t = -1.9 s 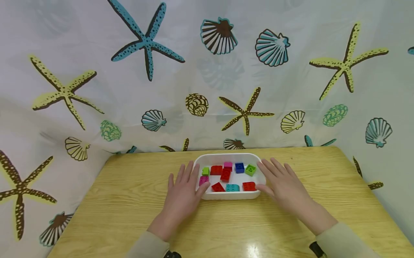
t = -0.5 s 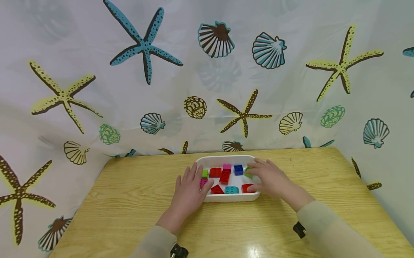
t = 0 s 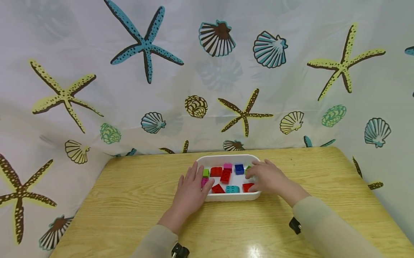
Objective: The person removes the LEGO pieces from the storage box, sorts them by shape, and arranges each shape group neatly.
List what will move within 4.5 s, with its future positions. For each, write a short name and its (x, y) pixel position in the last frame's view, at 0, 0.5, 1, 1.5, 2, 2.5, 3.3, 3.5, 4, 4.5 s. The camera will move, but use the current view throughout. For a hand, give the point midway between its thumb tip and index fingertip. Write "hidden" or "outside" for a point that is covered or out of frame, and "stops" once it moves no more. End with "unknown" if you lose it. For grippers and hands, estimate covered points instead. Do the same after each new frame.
red curved LEGO brick: (248, 187) (248, 187) (248, 185) (248, 174) (253, 174) (261, 185) (270, 206) (271, 208) (273, 211) (273, 211)
right hand: (233, 180) (233, 182) (233, 179) (232, 171) (237, 170) (244, 180) (251, 199) (252, 201) stops

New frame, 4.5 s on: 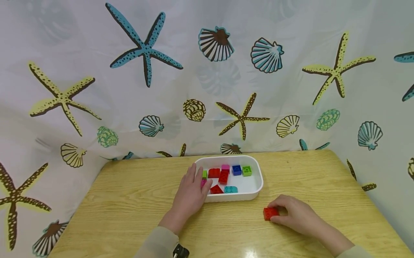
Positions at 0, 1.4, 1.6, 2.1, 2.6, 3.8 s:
right hand: (251, 206) (240, 176) (235, 175) (228, 174) (222, 175) (219, 183)

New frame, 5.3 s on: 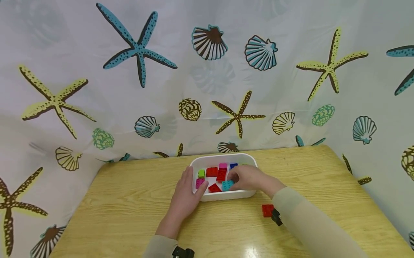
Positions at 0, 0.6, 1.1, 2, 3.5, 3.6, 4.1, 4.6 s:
turquoise curved LEGO brick: (228, 186) (229, 179) (230, 178) (234, 195) (250, 212) stops
right hand: (217, 181) (216, 175) (218, 174) (222, 189) (234, 202) stops

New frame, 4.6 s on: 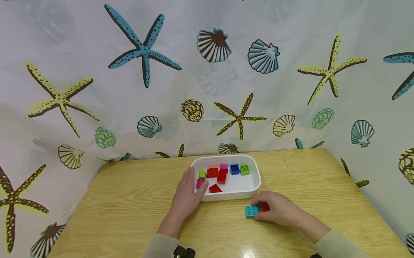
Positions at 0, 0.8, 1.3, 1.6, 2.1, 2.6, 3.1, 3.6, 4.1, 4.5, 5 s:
right hand: (237, 204) (238, 202) (241, 195) (241, 184) (231, 173) (221, 170) (213, 171) (208, 172) (208, 174) stops

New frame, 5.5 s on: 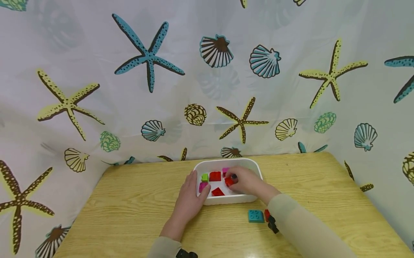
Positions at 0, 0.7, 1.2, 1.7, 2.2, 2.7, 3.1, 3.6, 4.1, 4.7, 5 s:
red curved LEGO brick: (230, 181) (229, 184) (229, 184) (229, 183) (229, 180) (234, 183) (234, 187) (234, 194) (235, 201) (235, 211) (236, 213)
right hand: (215, 178) (217, 177) (217, 180) (217, 177) (217, 176) (221, 177) (222, 181) (222, 187) (223, 195) (222, 203) (222, 204)

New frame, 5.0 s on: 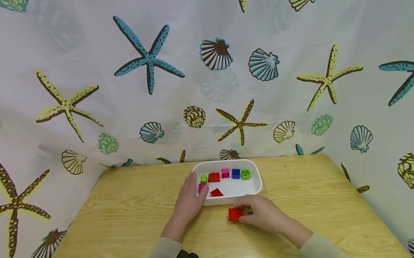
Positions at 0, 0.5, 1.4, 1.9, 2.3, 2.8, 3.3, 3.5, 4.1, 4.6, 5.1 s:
right hand: (222, 206) (222, 208) (223, 209) (223, 206) (224, 191) (217, 175) (208, 171) (206, 170) (202, 172) (201, 173) (203, 175)

